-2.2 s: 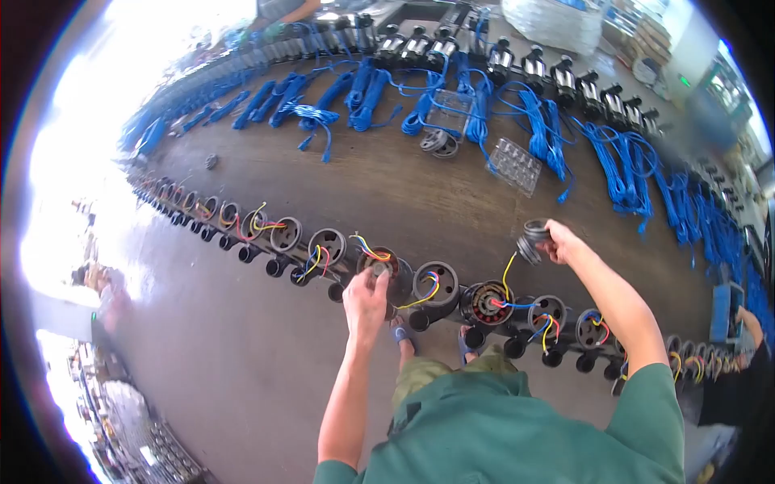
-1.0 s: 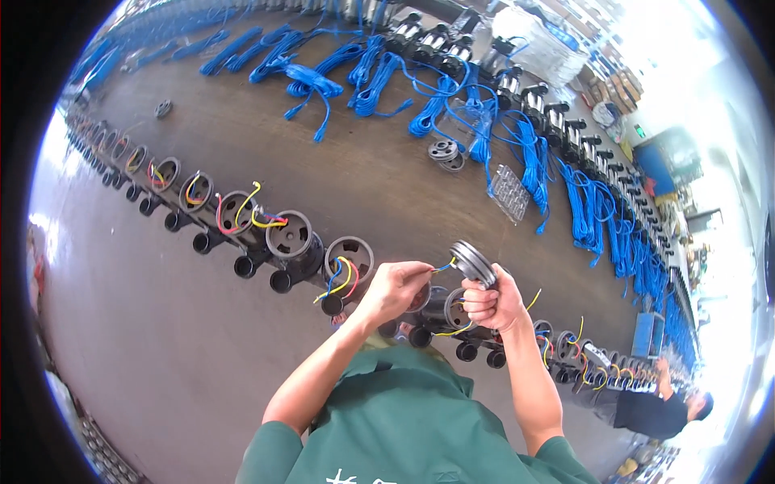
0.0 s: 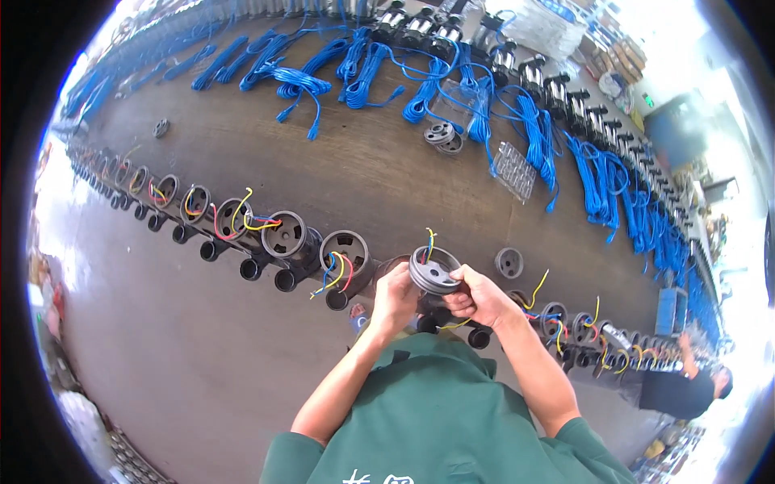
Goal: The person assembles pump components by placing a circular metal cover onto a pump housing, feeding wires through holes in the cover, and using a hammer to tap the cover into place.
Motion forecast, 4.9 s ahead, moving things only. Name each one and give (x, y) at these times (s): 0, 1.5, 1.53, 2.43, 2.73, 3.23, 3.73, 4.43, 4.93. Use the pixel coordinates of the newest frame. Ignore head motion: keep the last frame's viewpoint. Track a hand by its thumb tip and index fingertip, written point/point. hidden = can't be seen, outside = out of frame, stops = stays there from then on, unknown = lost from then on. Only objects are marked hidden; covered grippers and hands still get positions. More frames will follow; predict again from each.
round gray metal cover with holes: (435, 270) (407, 276) stops
round gray metal cover with holes: (509, 263) (509, 263) (509, 263) (560, 241) (595, 295) (559, 311) (542, 302) (524, 315) (516, 310)
steel hammer with dark handle: (615, 339) (615, 339) (615, 339) (615, 339) (615, 339) (615, 339) (615, 339) (615, 339) (597, 336)
red, yellow and blue wire bunch: (429, 247) (394, 259) stops
red, yellow and blue wire bunch: (534, 298) (534, 298) (534, 298) (547, 292) (548, 282) (551, 288) (546, 288) (548, 309) (547, 281)
left hand: (418, 281)/(427, 275) (423, 257)/(420, 252) (434, 274)/(433, 269) (520, 305)/(523, 299) (525, 285)/(522, 286) (530, 287)/(524, 286) (516, 291)/(524, 288) (527, 301)/(529, 295) (531, 282)/(524, 279)
right hand: (451, 270)/(460, 288) (483, 244)/(480, 255) (500, 239)/(500, 245) (566, 251)/(567, 254) (594, 308)/(590, 321) (563, 326)/(553, 336) (548, 316)/(539, 325) (519, 327)/(516, 337) (584, 366)/(590, 362)

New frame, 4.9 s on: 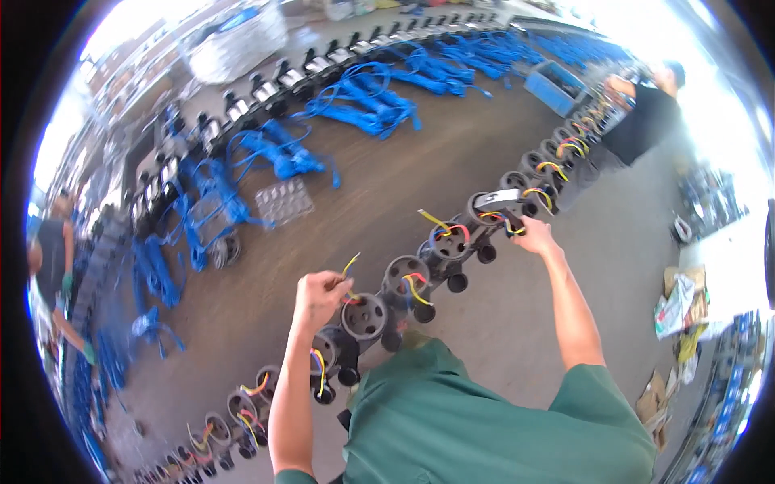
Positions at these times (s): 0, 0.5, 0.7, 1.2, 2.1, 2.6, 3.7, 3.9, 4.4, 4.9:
steel hammer with dark handle: (501, 203) (515, 235) (414, 302) (399, 303) (396, 289) (396, 279) (315, 337) (302, 358) (304, 349) (293, 343)
red, yellow and blue wire bunch: (256, 387) (256, 387) (256, 387) (256, 387) (256, 387) (256, 387) (245, 375) (242, 361) stops
red, yellow and blue wire bunch: (348, 276) (344, 276) (345, 275) (344, 276) (347, 277) (350, 277) (341, 303) stops
left hand: (350, 282)/(346, 284) (348, 274)/(345, 281) (347, 269)/(346, 280) (348, 268)/(347, 280) (346, 265)/(349, 273) (347, 267)/(348, 272) (252, 363)/(262, 367) (242, 344)/(252, 351) stops
right hand: (519, 239)/(522, 227) (487, 267)/(492, 282) (428, 330)/(439, 330) (412, 328)/(426, 325) (411, 321)/(429, 324) (411, 313)/(430, 320) (333, 375)/(348, 372) (320, 379)/(333, 371) (325, 377)/(338, 372) (313, 374)/(332, 369)

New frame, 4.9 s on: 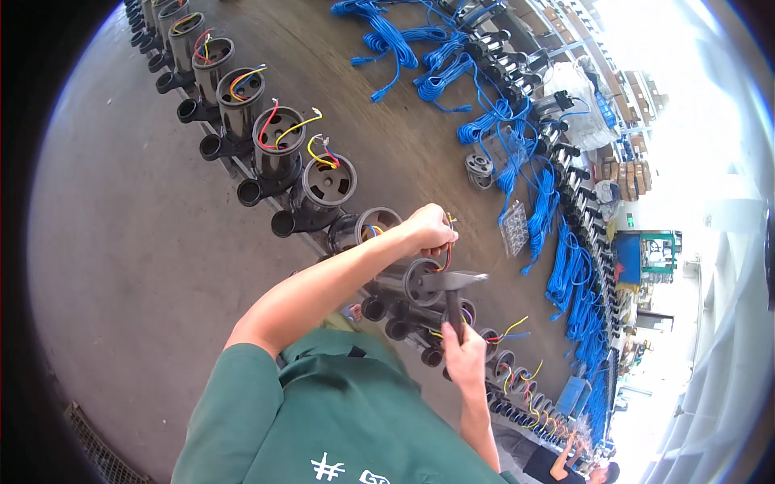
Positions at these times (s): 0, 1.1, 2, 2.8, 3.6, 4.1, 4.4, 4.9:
steel hammer with dark handle: (453, 288) (521, 420) (539, 434) (547, 404) (539, 401) (545, 399) (535, 399) (561, 416)
left hand: (457, 238)/(448, 248) (490, 378)/(489, 374) (520, 418)/(510, 427) (516, 420)/(515, 414) (518, 419)/(514, 415) (515, 419)/(513, 415) (513, 416)/(516, 410) (534, 421)/(524, 425)
right hand: (446, 326)/(446, 337) (498, 438)/(496, 445) (528, 447)/(522, 452) (540, 421)/(535, 426) (534, 418)/(530, 422) (538, 419)/(535, 420) (529, 419)/(526, 419) (553, 431)/(546, 434)

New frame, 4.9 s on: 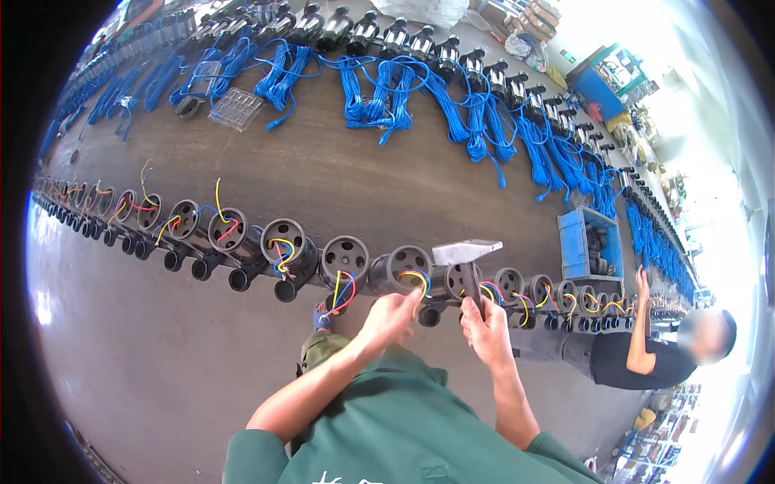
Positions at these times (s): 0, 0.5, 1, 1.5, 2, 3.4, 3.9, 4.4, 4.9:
steel hammer with dark handle: (467, 260) (452, 260) (446, 265) (438, 271) (470, 248) (430, 275) (552, 263) (535, 290) (527, 286)
left hand: (418, 298)/(415, 316) (395, 305)/(391, 322) (405, 315)/(399, 311) (405, 311)/(402, 306) (425, 277)/(443, 297) (393, 300)/(398, 301) (465, 307)/(458, 305) (489, 275)/(490, 289) (478, 318)/(481, 326)
right hand: (466, 300)/(465, 315) (449, 299)/(451, 311) (446, 296)/(449, 305) (444, 298)/(451, 311) (467, 287)/(466, 307) (430, 299)/(438, 308) (539, 301)/(517, 314) (531, 321)/(510, 335) (537, 314)/(509, 327)

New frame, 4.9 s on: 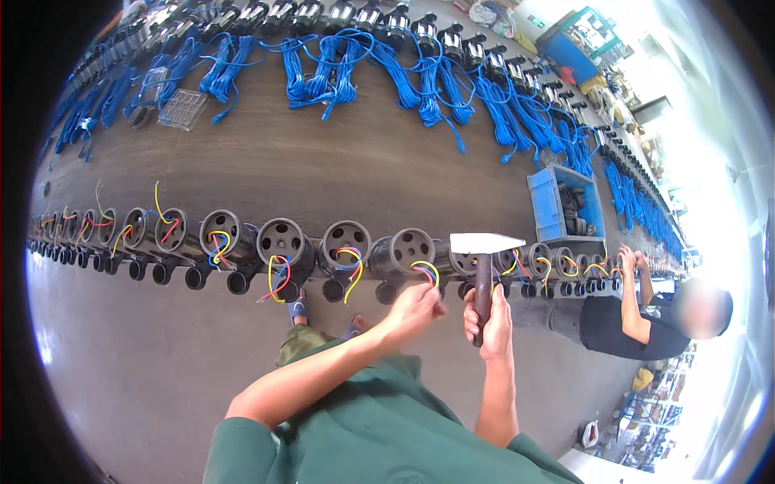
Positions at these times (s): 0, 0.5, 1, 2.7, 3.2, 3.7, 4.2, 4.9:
steel hammer with dark handle: (486, 253) (431, 257) (437, 248) (468, 249) (491, 244) (544, 256) (562, 260) (540, 253)
round gray metal cover with holes: (466, 260) (466, 260) (466, 260) (466, 260) (466, 260) (466, 260) (435, 230) (444, 137)
left hand: (437, 292)/(442, 300) (409, 301)/(413, 291) (408, 303)/(411, 296) (454, 283)/(426, 256) (462, 276)/(437, 241) (473, 307)/(474, 258) (472, 250)/(471, 198) (501, 261)/(489, 258)
right hand: (500, 284)/(469, 301) (434, 284)/(439, 293) (448, 274)/(445, 297) (486, 279)/(484, 289) (494, 277)/(495, 292) (536, 285)/(530, 303) (561, 286)/(555, 301) (544, 282)/(538, 298)

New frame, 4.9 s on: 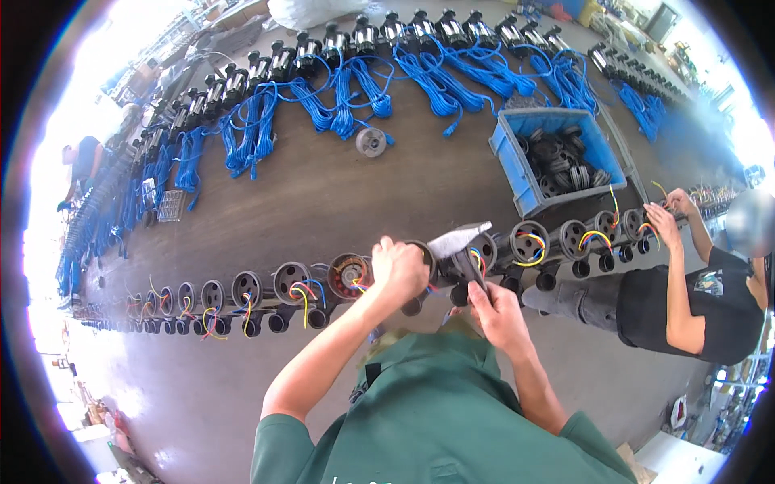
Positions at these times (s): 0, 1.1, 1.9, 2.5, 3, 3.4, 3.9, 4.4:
steel hammer with dark handle: (461, 247) (453, 259) (467, 251) (529, 231) (486, 245) (490, 252) (511, 238) (493, 256)
left hand: (422, 267)/(408, 267) (411, 233)/(406, 230) (410, 233)/(407, 231) (469, 263)/(474, 257) (455, 305)/(464, 288) (474, 312)/(474, 293) (484, 310)/(481, 291) (477, 304)/(477, 288)
right hand: (472, 288)/(474, 309) (444, 296)/(455, 308) (452, 294)/(463, 305) (526, 276)/(526, 297) (499, 278)/(508, 285) (502, 283)/(513, 293) (521, 271)/(525, 293) (503, 280)/(509, 292)

